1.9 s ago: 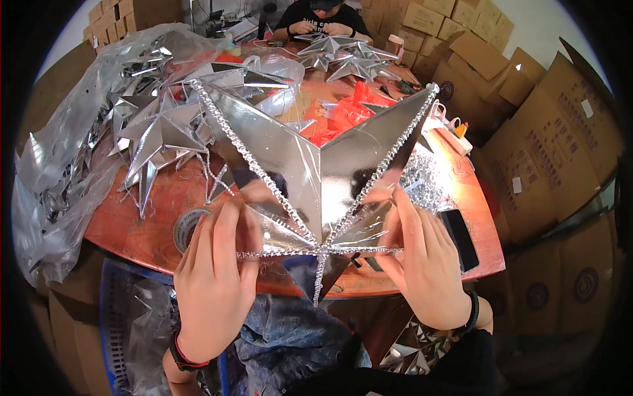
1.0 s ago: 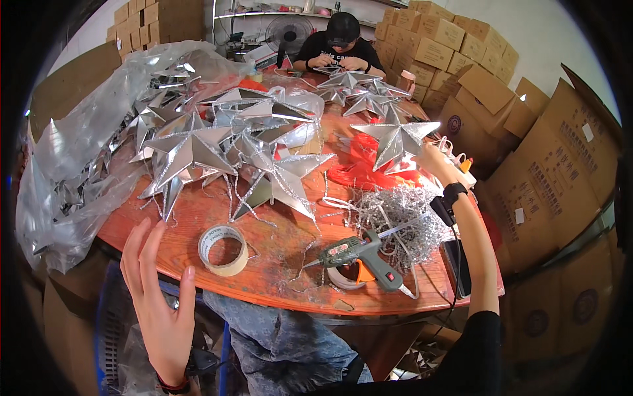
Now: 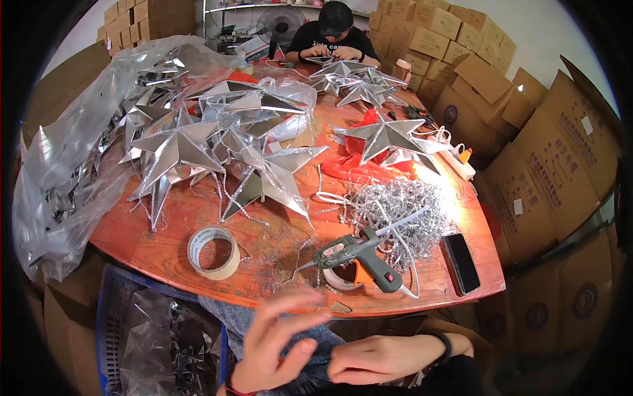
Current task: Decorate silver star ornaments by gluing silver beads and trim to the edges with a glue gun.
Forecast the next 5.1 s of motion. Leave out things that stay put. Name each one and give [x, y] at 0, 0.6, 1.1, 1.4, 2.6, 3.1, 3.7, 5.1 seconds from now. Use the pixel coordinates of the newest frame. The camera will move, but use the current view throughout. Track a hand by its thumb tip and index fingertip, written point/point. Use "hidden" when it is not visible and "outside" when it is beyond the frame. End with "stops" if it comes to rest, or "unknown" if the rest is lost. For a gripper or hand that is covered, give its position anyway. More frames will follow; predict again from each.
left hand: [319, 339]/[317, 315] [288, 341]/[275, 322] [292, 342]/[280, 334] [282, 337]/[273, 336] [292, 339]/[279, 332] [278, 340]/[277, 334] [275, 334]/[267, 325] [276, 350]/[251, 346]
right hand: [342, 386]/[335, 378] [293, 334]/[285, 322] [288, 341]/[283, 324] [279, 342]/[276, 327] [291, 334]/[283, 325] [283, 336]/[282, 326] [278, 328]/[278, 322] [303, 314]/[270, 328]

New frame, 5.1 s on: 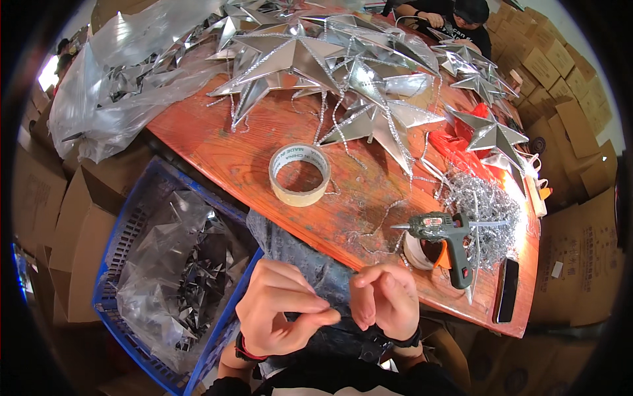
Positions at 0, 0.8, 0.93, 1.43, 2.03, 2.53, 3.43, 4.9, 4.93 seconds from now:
silver star ornament with loose bead strands: [393, 49] [393, 49] [393, 49] [393, 49] [392, 52] [401, 34] [331, 71] [297, 151] [300, 151]
left hand: [342, 308]/[322, 296] [326, 264]/[322, 262] [311, 260]/[309, 259] [238, 144]/[238, 160] [252, 154]/[254, 149] [253, 150]/[250, 150] [265, 172]/[184, 100] [274, 200]/[328, 229] [277, 199]/[332, 227]
right hand: [389, 278]/[347, 281] [332, 314]/[332, 271] [333, 326]/[320, 284] [493, 110]/[484, 109] [408, 74]/[417, 56] [437, 60]/[442, 39] [466, 101]/[435, 25] [447, 271]/[456, 252] [446, 271]/[456, 252]

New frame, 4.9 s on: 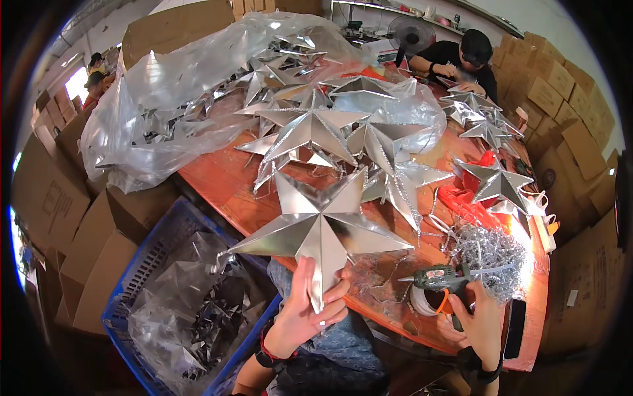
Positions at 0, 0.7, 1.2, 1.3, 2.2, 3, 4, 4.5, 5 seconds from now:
silver star ornament with loose bead strands: [321, 215] [323, 212] [324, 211] [324, 211] [331, 214] [336, 217] [336, 219] [336, 219] [319, 215]
dark green hot glue gun: [446, 282] [438, 334] [416, 333] [418, 332] [416, 289] [426, 264] [394, 216] [466, 240] [447, 284]
left hand: [301, 255]/[347, 280] [325, 336]/[336, 335] [333, 344]/[336, 334] [333, 344]/[335, 334] [328, 343]/[334, 341] [324, 335]/[330, 335] [318, 332]/[324, 329] [314, 334]/[320, 334] [325, 343]/[329, 348]
right hand: [450, 315]/[459, 298] [429, 354]/[440, 330] [414, 352]/[415, 326] [415, 349]/[412, 327] [410, 318]/[427, 290] [425, 299]/[432, 269] [399, 241]/[404, 252] [463, 272]/[469, 250] [462, 295]/[471, 291]

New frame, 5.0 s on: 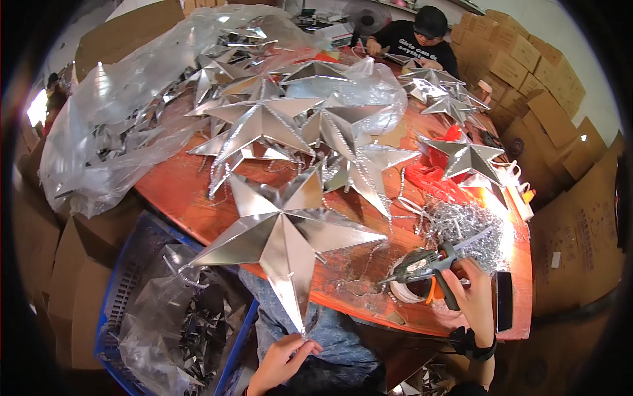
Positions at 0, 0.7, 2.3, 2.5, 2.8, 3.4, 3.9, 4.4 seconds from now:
dark green hot glue gun: [427, 268] [421, 304] stops
left hand: [311, 344]/[317, 348] [307, 349]/[337, 348] unknown
right hand: [445, 276]/[454, 271] [343, 367]/[317, 372] [362, 357]/[360, 356] [378, 369]/[377, 363] [401, 388]/[402, 383] outside [329, 206]/[326, 190] [290, 199]/[291, 195]

